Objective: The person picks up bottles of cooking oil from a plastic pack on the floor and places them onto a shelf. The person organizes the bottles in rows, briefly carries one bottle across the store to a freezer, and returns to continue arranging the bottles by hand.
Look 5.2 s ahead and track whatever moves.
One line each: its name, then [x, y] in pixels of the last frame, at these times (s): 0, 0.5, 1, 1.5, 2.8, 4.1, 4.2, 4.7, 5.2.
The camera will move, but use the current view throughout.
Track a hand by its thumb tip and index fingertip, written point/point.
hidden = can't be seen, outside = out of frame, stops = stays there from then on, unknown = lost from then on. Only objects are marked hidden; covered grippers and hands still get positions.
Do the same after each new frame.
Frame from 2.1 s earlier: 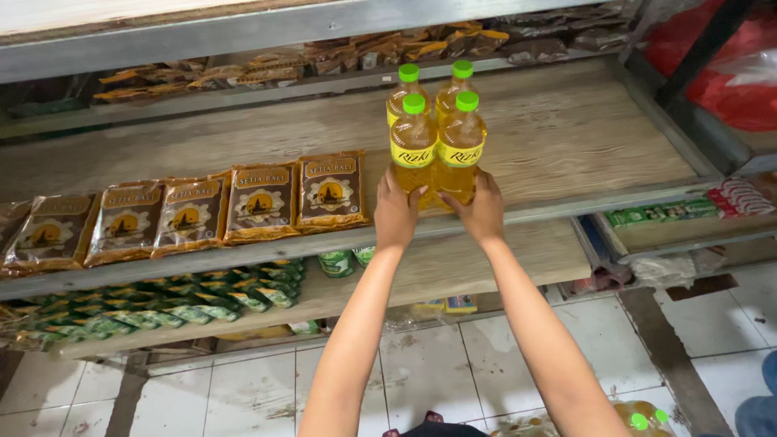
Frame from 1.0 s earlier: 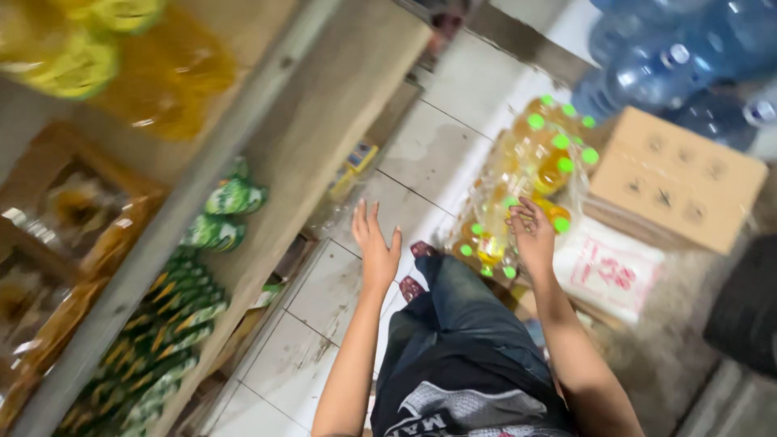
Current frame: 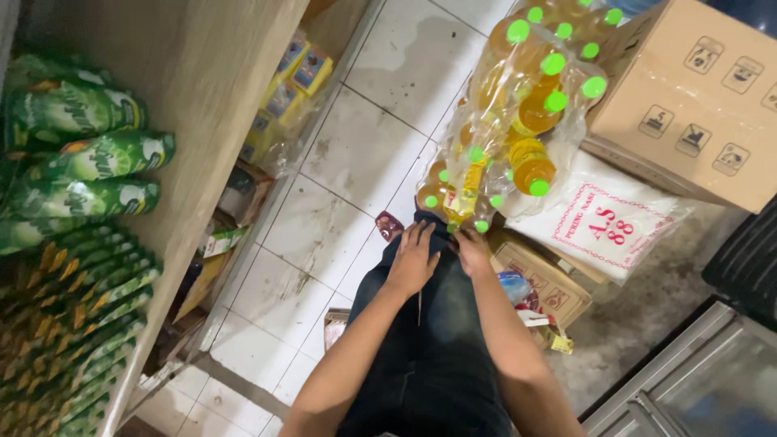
green-capped cooking oil bottle: [464, 192] [466, 197] [488, 219] [399, 214] [285, 284] [167, 306] [170, 291] [52, 219] outside
left hand: [437, 256]/[431, 224] [445, 245]/[436, 213] [461, 268]/[468, 212] [399, 303]/[370, 253] [221, 414]/[203, 369] outside/[16, 418] outside/[32, 402] outside outside
right hand: [451, 222]/[453, 217] [457, 225]/[455, 228] [513, 267]/[511, 279] [565, 268]/[474, 258] [259, 408]/[210, 374] [137, 431]/[104, 380] [141, 414]/[119, 360] [66, 330]/outside outside

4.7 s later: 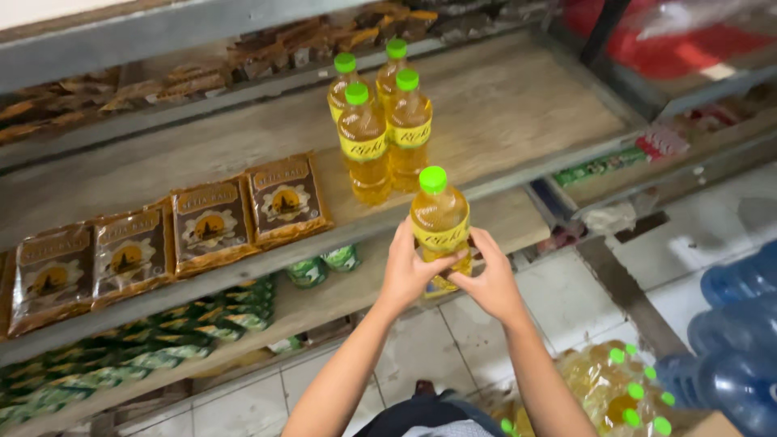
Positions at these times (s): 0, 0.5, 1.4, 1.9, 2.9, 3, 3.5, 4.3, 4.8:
green-capped cooking oil bottle: [441, 228] [477, 158] [443, 116] [450, 117] [458, 123] [458, 127] [441, 107] stops
left hand: [461, 255]/[433, 210] [476, 210]/[449, 170] [454, 192]/[441, 152] [452, 196]/[446, 152] [458, 194]/[446, 154] [456, 190]/[446, 148] [489, 198]/[481, 161] outside/[504, 431] [474, 422]/[473, 417]
right hand: [446, 272]/[459, 228] [464, 192]/[492, 167] [450, 152]/[468, 126] [456, 155]/[471, 125] [461, 159]/[469, 122] [459, 162]/[474, 118] [493, 175]/[513, 146] outside/[539, 433] outside

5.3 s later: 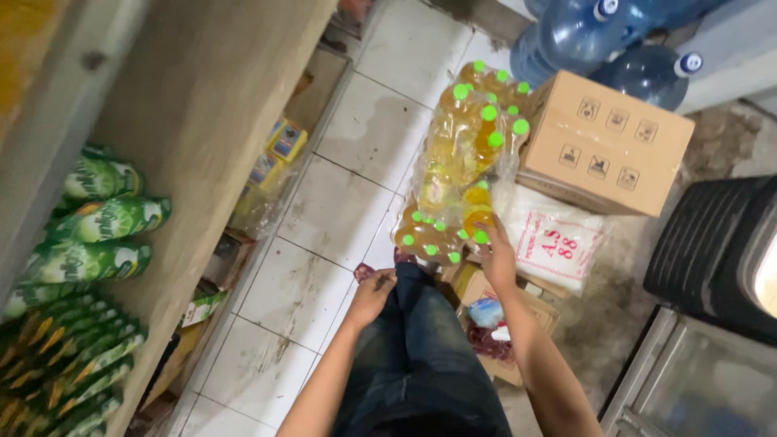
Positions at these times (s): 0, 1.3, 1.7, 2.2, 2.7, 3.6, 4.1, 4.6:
green-capped cooking oil bottle: [478, 214] outside outside outside outside outside outside outside
left hand: [393, 280]/[393, 272] outside/[81, 419] [118, 427]/[82, 395] [6, 299]/outside [45, 224]/outside outside outside outside
right hand: [481, 243]/[478, 221] [165, 402]/[156, 356] [111, 418]/[79, 369] [13, 146]/outside outside [45, 167]/outside outside outside

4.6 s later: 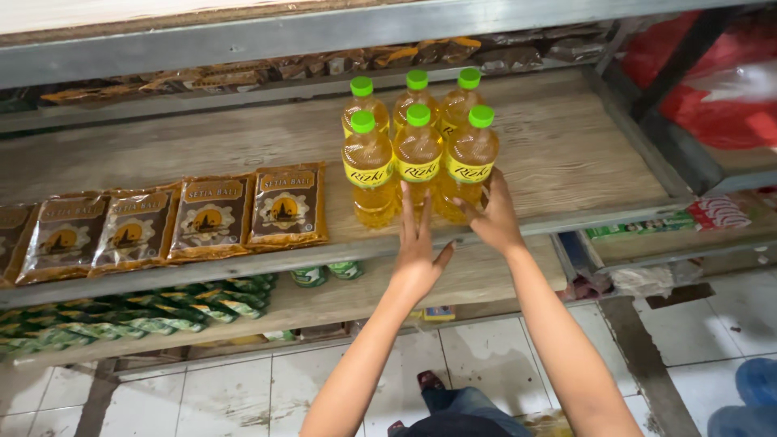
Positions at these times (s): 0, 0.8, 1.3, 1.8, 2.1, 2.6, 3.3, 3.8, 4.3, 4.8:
green-capped cooking oil bottle: [467, 168] [455, 127] stops
green-capped cooking oil bottle: hidden hidden outside outside outside outside outside outside [595, 430] [516, 382]
left hand: [456, 247]/[424, 193] [497, 337]/[493, 282] outside outside outside outside outside outside/[545, 410] outside/[520, 402] [493, 410]/[494, 350]
right hand: [456, 201]/[478, 162] [524, 318]/[553, 301] outside outside outside outside outside outside outside outside

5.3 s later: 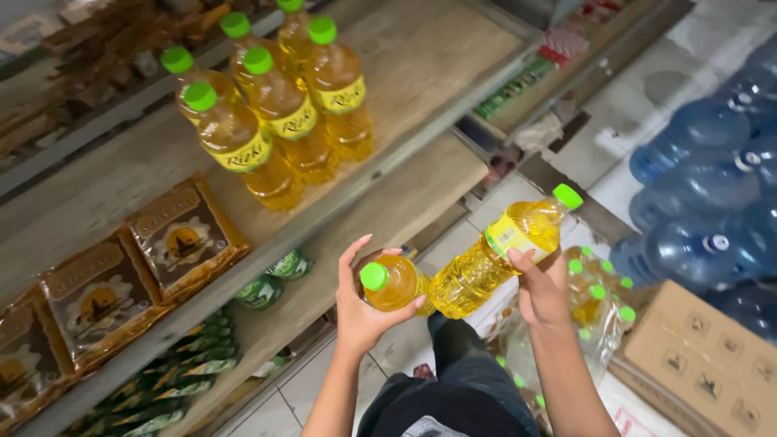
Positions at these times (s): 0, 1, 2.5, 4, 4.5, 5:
green-capped cooking oil bottle: [396, 284] [413, 183] [432, 157] [453, 141] [468, 100] [482, 98]
green-capped cooking oil bottle: [504, 252] [422, 36] [401, 46] [400, 28] [400, 28] [393, 27]
left hand: [421, 301]/[367, 237] [435, 184]/[361, 154] [454, 161]/[387, 132] [474, 126]/[397, 73] [416, 127]/[400, 102] [411, 124]/[407, 78]
right hand: [513, 255]/[528, 219] [409, 69]/[425, 4] [405, 112]/[404, 41] [464, 184]/[437, 156] [474, 136]/[459, 115] [486, 137]/[473, 109]

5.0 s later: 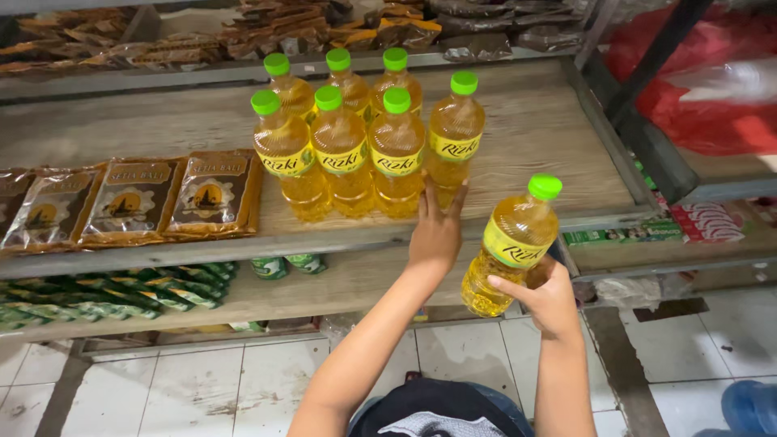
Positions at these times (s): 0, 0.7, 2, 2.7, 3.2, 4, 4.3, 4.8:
green-capped cooking oil bottle: [512, 246] [519, 167] [466, 161] hidden hidden hidden hidden hidden
green-capped cooking oil bottle: [453, 141] [448, 96] [448, 96] hidden hidden hidden hidden hidden
left hand: [447, 222]/[465, 183] [407, 216]/[411, 184] [443, 256]/[435, 219] outside/[456, 429] outside outside/[582, 412] [572, 427]/[573, 404] [560, 398]/[577, 400]
right hand: [492, 284]/[501, 249] [478, 197]/[500, 160] [469, 245]/[504, 218] outside outside [539, 428]/[561, 432] [539, 400]/[558, 415] [538, 394]/[564, 414]

